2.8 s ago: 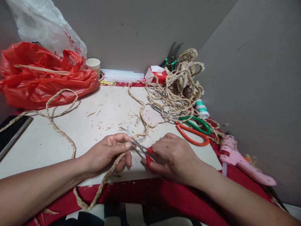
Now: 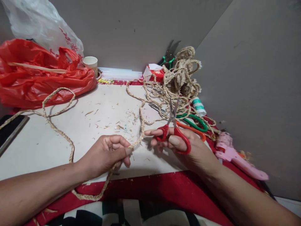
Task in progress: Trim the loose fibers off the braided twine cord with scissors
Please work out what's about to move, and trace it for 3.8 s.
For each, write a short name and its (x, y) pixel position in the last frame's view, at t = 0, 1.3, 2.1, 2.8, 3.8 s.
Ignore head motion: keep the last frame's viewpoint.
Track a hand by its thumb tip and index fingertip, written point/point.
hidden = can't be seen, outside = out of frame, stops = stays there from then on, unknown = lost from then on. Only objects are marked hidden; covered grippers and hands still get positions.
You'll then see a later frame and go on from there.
small red-handled scissors: (172, 124) (146, 158) (146, 156) (150, 154) (149, 151)
braided twine cord: (131, 148) (128, 146) (128, 146) (126, 142) (129, 141)
left hand: (134, 149)/(130, 152) (132, 147)/(129, 149) (134, 148)/(130, 150) (130, 143)/(126, 145) (132, 142)/(130, 145)
right hand: (166, 138)/(152, 135) (153, 159)/(158, 166) (152, 159)/(157, 162) (155, 159)/(165, 166) (152, 157)/(161, 159)

